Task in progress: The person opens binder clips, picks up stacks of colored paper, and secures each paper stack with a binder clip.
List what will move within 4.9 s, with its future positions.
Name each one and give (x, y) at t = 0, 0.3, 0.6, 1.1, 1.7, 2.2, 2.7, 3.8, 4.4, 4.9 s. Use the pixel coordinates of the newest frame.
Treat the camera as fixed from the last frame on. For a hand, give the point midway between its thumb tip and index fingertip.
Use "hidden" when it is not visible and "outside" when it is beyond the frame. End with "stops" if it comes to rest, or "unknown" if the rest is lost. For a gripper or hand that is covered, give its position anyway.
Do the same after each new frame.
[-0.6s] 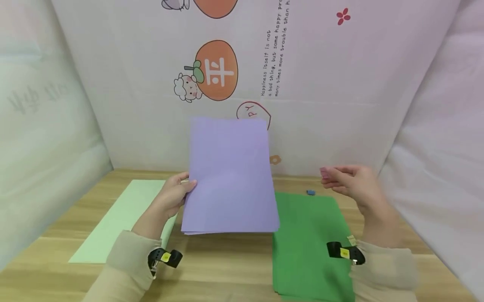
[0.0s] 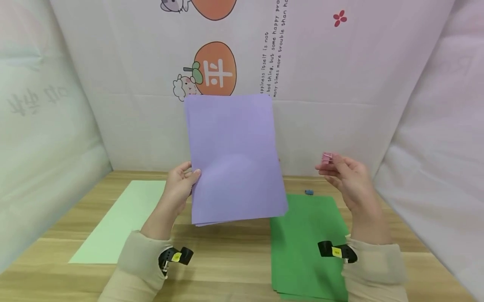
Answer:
purple paper stack: (235, 160) (240, 163) (244, 166) (245, 168) (248, 172) (250, 173) (251, 173) (253, 176) (246, 177) (237, 189)
pink binder clip: (327, 159) (319, 161) (309, 164) (302, 168) (298, 172) (295, 172) (295, 173) (293, 171) (287, 175) (276, 185)
left hand: (206, 167) (211, 169) (214, 172) (216, 173) (220, 176) (220, 176) (222, 178) (224, 178) (218, 179) (209, 190)
right hand: (332, 157) (325, 158) (315, 161) (309, 163) (303, 167) (301, 170) (302, 171) (300, 169) (292, 174) (280, 186)

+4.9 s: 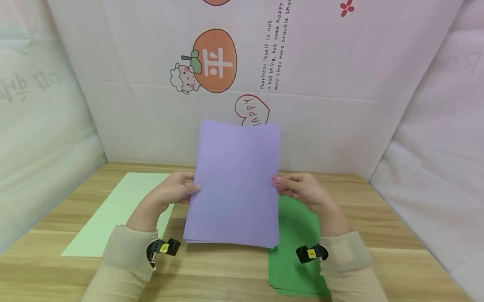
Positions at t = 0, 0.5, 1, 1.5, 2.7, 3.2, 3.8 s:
purple paper stack: (235, 185) (230, 197) (229, 207) (228, 214) (223, 223) (221, 224) (224, 228)
pink binder clip: (275, 181) (268, 192) (264, 198) (263, 207) (259, 217) stops
left hand: (207, 185) (203, 191) (203, 199) (204, 204) (199, 213) (195, 212) (192, 204)
right hand: (280, 183) (273, 194) (270, 201) (268, 209) (265, 219) (264, 219) (272, 208)

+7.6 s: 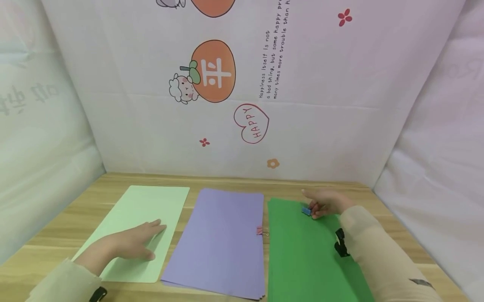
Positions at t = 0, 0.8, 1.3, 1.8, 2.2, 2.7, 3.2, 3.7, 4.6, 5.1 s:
light green paper stack: (141, 218) (141, 218) (141, 218) (141, 218) (141, 218) (144, 238) (143, 242) (147, 243) (151, 251) (142, 248)
blue binder clip: (307, 211) (306, 210) (304, 202) (299, 197) (298, 200) (302, 199) stops
left hand: (165, 242) (155, 224) (138, 216) (136, 224) (133, 224) (130, 223) (129, 221) (134, 230) (124, 232) (117, 227)

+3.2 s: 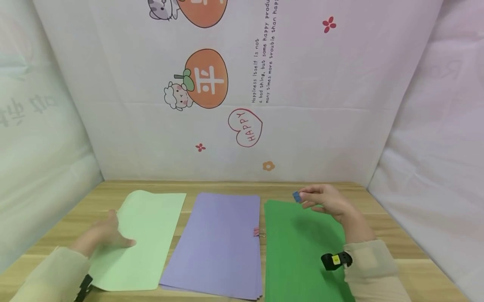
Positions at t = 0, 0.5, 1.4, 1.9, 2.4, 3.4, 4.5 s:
light green paper stack: (138, 237) (142, 239) (146, 246) (138, 243) (137, 226) (164, 185) (225, 171)
blue binder clip: (297, 197) (297, 197) (294, 199) (296, 196) (295, 188) (297, 168) (291, 168)
left hand: (127, 226) (132, 234) (122, 237) (115, 232) (107, 215) (127, 179) (193, 173)
right hand: (304, 193) (304, 194) (302, 196) (304, 193) (303, 185) (305, 167) (299, 166)

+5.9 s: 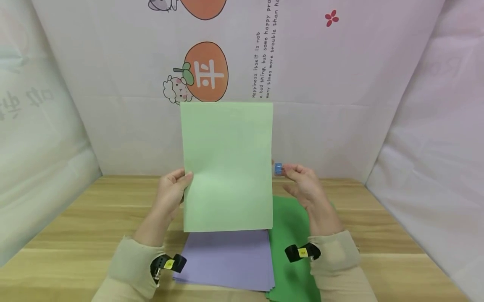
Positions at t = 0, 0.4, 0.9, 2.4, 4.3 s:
light green paper stack: (228, 168) (229, 167) (230, 168) (212, 167) (142, 195)
blue binder clip: (279, 169) (277, 170) (274, 171) (257, 171) (186, 195)
left hand: (198, 171) (198, 171) (200, 172) (179, 172) (114, 190)
right hand: (288, 168) (286, 169) (282, 169) (265, 172) (194, 196)

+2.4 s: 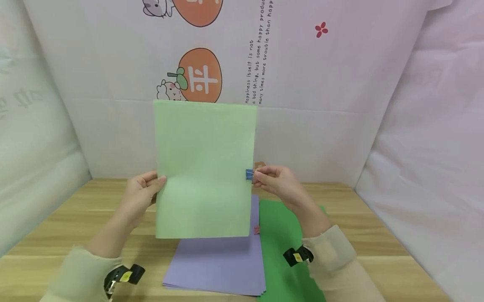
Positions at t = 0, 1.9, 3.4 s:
light green paper stack: (205, 170) (134, 199) (134, 230)
blue binder clip: (250, 174) (179, 199) (177, 220)
left hand: (172, 175) (105, 193) (113, 218)
right hand: (257, 176) (187, 200) (186, 220)

